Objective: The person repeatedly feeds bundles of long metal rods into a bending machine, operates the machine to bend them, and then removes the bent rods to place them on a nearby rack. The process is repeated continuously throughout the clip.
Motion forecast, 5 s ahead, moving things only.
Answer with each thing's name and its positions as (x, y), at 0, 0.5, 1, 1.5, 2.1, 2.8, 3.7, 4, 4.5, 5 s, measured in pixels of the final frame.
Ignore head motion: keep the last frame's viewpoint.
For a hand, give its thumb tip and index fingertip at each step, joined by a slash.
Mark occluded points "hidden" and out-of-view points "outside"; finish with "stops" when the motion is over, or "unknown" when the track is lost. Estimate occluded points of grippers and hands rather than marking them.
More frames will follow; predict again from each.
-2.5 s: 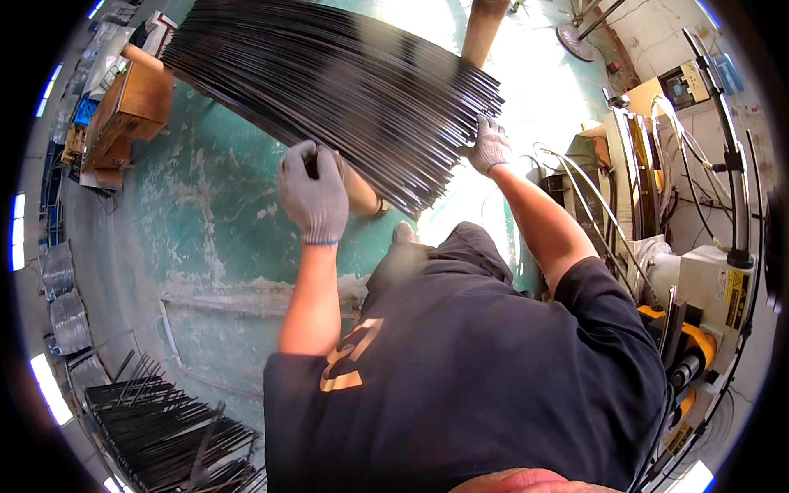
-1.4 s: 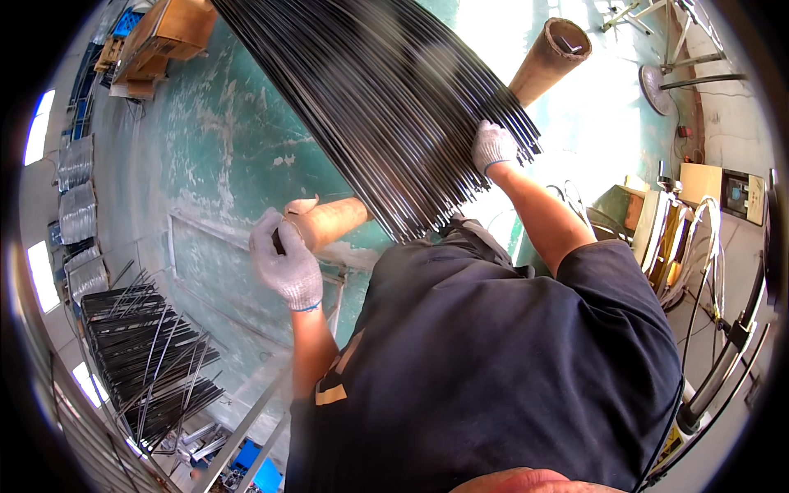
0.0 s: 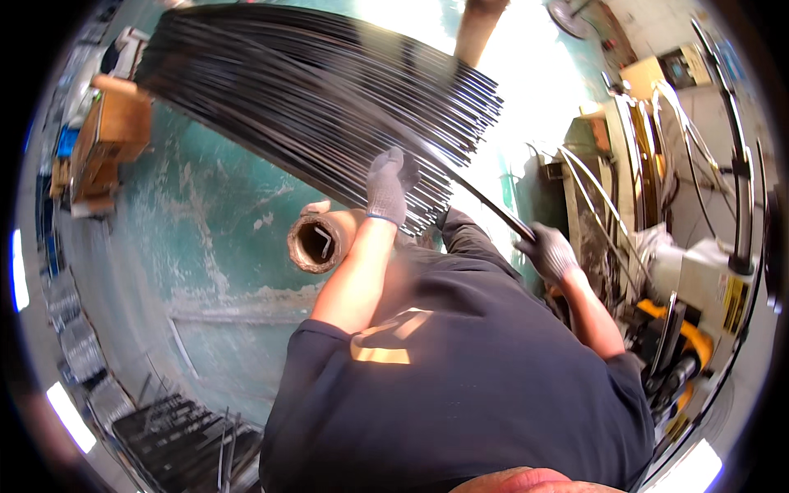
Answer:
bundle of long black metal rods: (401, 133) (443, 211) (619, 323) (654, 315) (660, 325) (665, 338) (685, 352) (683, 342) (698, 326) (715, 264)
left hand: (395, 150)/(402, 151) (446, 181)/(449, 184) (639, 246)/(638, 242) (690, 177)/(694, 185) (683, 227)/(681, 229) (680, 201)/(679, 204) (686, 235)/(684, 236) (687, 252)/(686, 256) (680, 200)/(681, 208) (650, 64)/(653, 70)
right hand: (518, 242)/(531, 240) (571, 340)/(574, 348) (602, 377)/(608, 366) (630, 406)/(627, 402) (648, 391)/(647, 383) (643, 373)/(637, 375) (631, 390)/(627, 384) (632, 384)/(627, 379) (607, 368)/(601, 364) (575, 353)/(568, 350)

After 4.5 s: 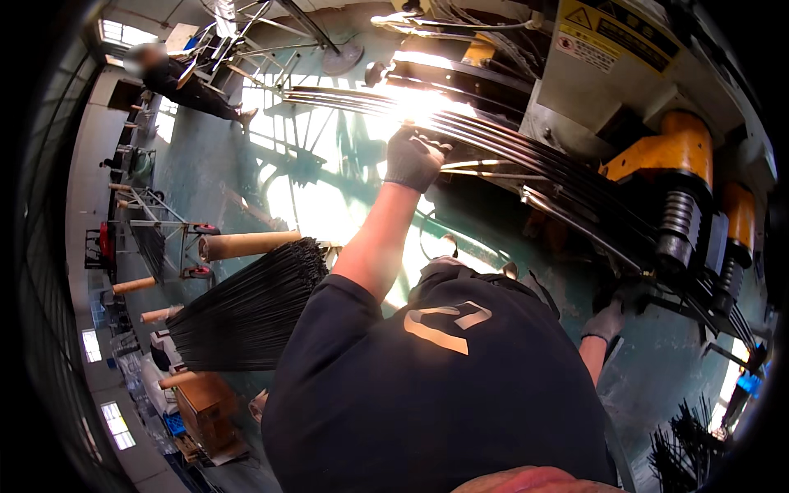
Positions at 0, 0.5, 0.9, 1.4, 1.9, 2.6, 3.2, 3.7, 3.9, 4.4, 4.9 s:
bundle of long black metal rods: (579, 185) (442, 122) (434, 123) (488, 134) (572, 167) (626, 200) (626, 200) (626, 200) (636, 196) (662, 196) (672, 258)
left hand: (414, 115)/(427, 114) (291, 89)/(299, 84) (317, 99)/(323, 88) (290, 90)/(301, 81) (273, 104)/(292, 100) (428, 185)/(431, 188) (445, 231)/(444, 234) (450, 141)/(462, 144) (400, 74)/(443, 72) unknown
right hand: (623, 291)/(619, 289) (574, 312)/(566, 316) (564, 311)/(552, 316) (556, 281)/(550, 286) (548, 291)/(551, 292) (554, 282)/(555, 281) (536, 312)/(538, 313) (645, 300)/(649, 293) (685, 291)/(684, 281) (708, 253)/(708, 245) (702, 240)/(702, 232)

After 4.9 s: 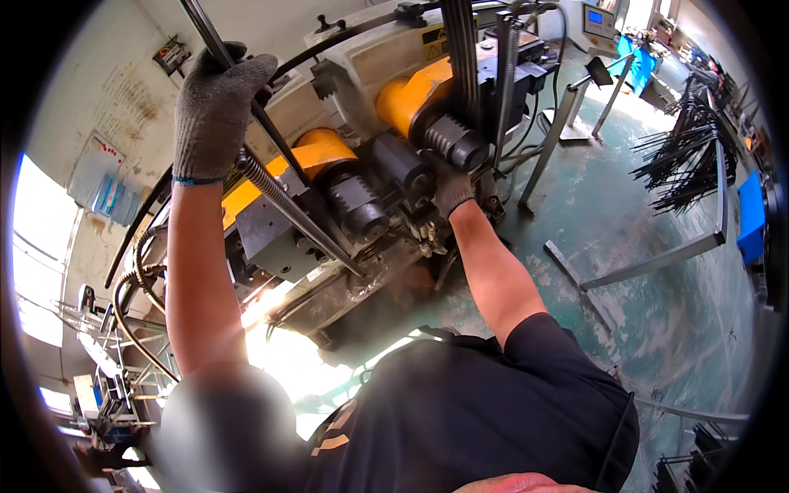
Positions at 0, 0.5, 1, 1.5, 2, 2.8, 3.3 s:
bundle of long black metal rods: (401, 212) (410, 208) (399, 213) (412, 206) (405, 208) (404, 211) (403, 229)
left hand: (266, 59)/(248, 58) (283, 43)/(264, 46) (260, 54)/(261, 57) (276, 6)/(264, 10) (258, 29)/(240, 34) (250, 53)/(226, 63) (210, 136)/(180, 138)
right hand: (428, 155)/(428, 150) (436, 154)/(435, 145) (424, 155)/(420, 150) (438, 149)/(441, 148) (437, 164)/(430, 161) (438, 174)/(427, 171) (434, 185)/(429, 166)

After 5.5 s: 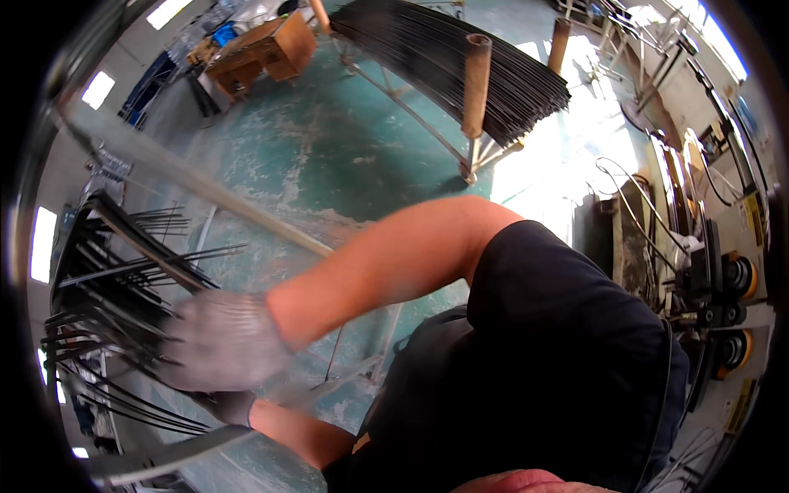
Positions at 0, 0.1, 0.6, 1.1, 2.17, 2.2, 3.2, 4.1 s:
bundle of long black metal rods: (142, 246) (159, 242) hidden hidden hidden hidden hidden hidden
bundle of long black metal rods: hidden hidden hidden hidden (517, 65) (518, 66) (519, 56) (531, 77)
left hand: (199, 397)/(194, 384) (225, 384)/(225, 373) (429, 183)/(433, 188) (472, 33)/(468, 30) (463, 47)/(460, 50) (463, 47)/(460, 50) (467, 40)/(466, 43) (529, 70)/(533, 74)
right hand: (209, 382)/(194, 363) (291, 345)/(280, 328) (497, 169)/(495, 164) (538, 116)/(540, 113) (547, 87)/(553, 88) (547, 87)/(553, 88) (546, 72)/(546, 78) (614, 182)/(623, 186)

